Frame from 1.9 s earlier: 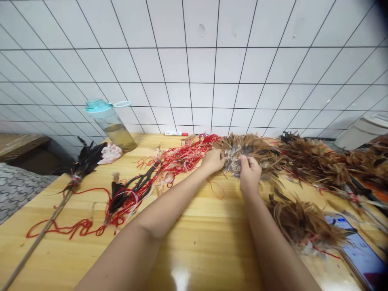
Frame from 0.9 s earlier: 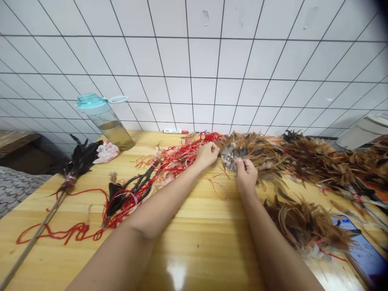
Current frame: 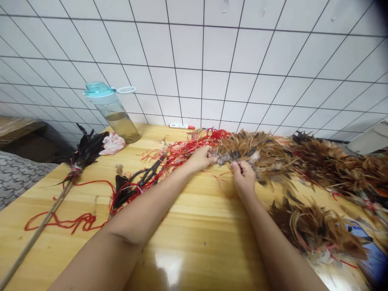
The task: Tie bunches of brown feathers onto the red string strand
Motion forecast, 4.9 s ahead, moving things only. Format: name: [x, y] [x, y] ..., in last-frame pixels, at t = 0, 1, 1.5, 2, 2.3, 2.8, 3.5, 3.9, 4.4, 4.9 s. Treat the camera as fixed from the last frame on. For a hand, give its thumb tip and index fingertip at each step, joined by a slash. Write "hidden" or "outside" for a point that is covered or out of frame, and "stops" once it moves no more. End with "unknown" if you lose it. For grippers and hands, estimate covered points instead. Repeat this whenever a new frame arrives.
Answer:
left hand: [216, 161]/[214, 156] [228, 166]/[226, 164] [229, 169]/[229, 164] [228, 168]/[223, 164] [230, 168]/[225, 168] [228, 168]/[225, 170] [229, 167]/[229, 158] [229, 172]/[230, 166] [226, 171]/[230, 164] [228, 166]/[223, 168]
right hand: [234, 163]/[232, 169] [231, 165]/[230, 172] [231, 165]/[233, 173] [229, 167]/[233, 174] [230, 168]/[229, 175] [230, 170]/[228, 172] [225, 167]/[223, 170] [224, 172]/[225, 177] [224, 170]/[229, 176] [224, 169]/[221, 173]

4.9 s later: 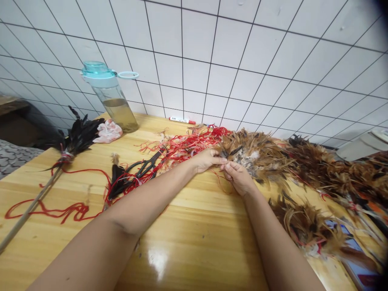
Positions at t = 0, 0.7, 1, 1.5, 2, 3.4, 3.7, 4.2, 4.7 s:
left hand: [230, 162]/[224, 164] [217, 148]/[218, 148] [220, 156]/[217, 156] [221, 153]/[220, 154] [232, 161]/[226, 160] [224, 152]/[223, 149] [231, 160]/[228, 160] [231, 164]/[227, 162] [227, 161]/[225, 159]
right hand: [226, 165]/[222, 169] [236, 159]/[239, 166] [237, 157]/[236, 165] [240, 157]/[236, 163] [235, 161]/[231, 166] [238, 159]/[234, 165] [235, 161]/[231, 167] [229, 162]/[227, 169] [226, 163]/[223, 168]

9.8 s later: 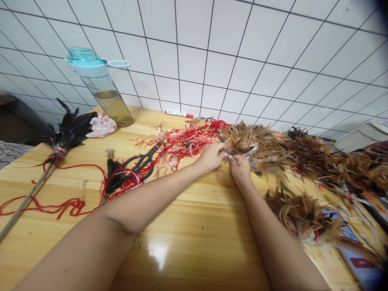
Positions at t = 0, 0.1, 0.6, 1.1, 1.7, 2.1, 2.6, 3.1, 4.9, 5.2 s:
left hand: [226, 154]/[227, 156] [226, 155]/[227, 154] [228, 154]/[227, 152] [231, 153]/[229, 158] [233, 156]/[227, 156] [226, 145]/[219, 148] [227, 146]/[222, 148] [227, 144]/[223, 148] [233, 153]/[229, 151] [235, 157]/[230, 159]
right hand: [229, 155]/[232, 164] [228, 155]/[230, 164] [226, 156]/[224, 163] [228, 154]/[229, 162] [228, 158]/[225, 164] [224, 157]/[223, 161] stops

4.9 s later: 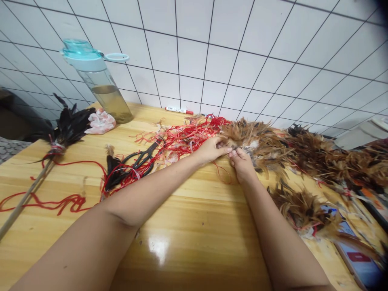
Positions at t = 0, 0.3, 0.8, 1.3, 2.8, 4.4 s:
left hand: [234, 150]/[229, 148] [235, 154]/[231, 156] [235, 155]/[230, 156] [224, 144]/[220, 144] [221, 147]/[222, 150] [218, 154]/[218, 155]

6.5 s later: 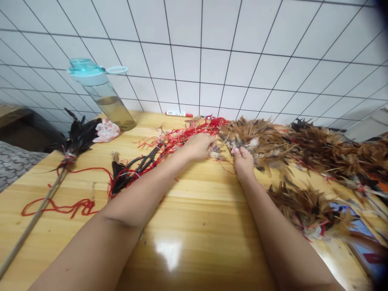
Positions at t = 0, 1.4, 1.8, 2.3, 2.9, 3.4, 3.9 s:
left hand: [209, 148]/[213, 150] [212, 151]/[218, 152] [210, 152]/[211, 154] [225, 145]/[223, 146] [222, 146]/[221, 146] [213, 157]/[216, 160] [215, 156]/[218, 154]

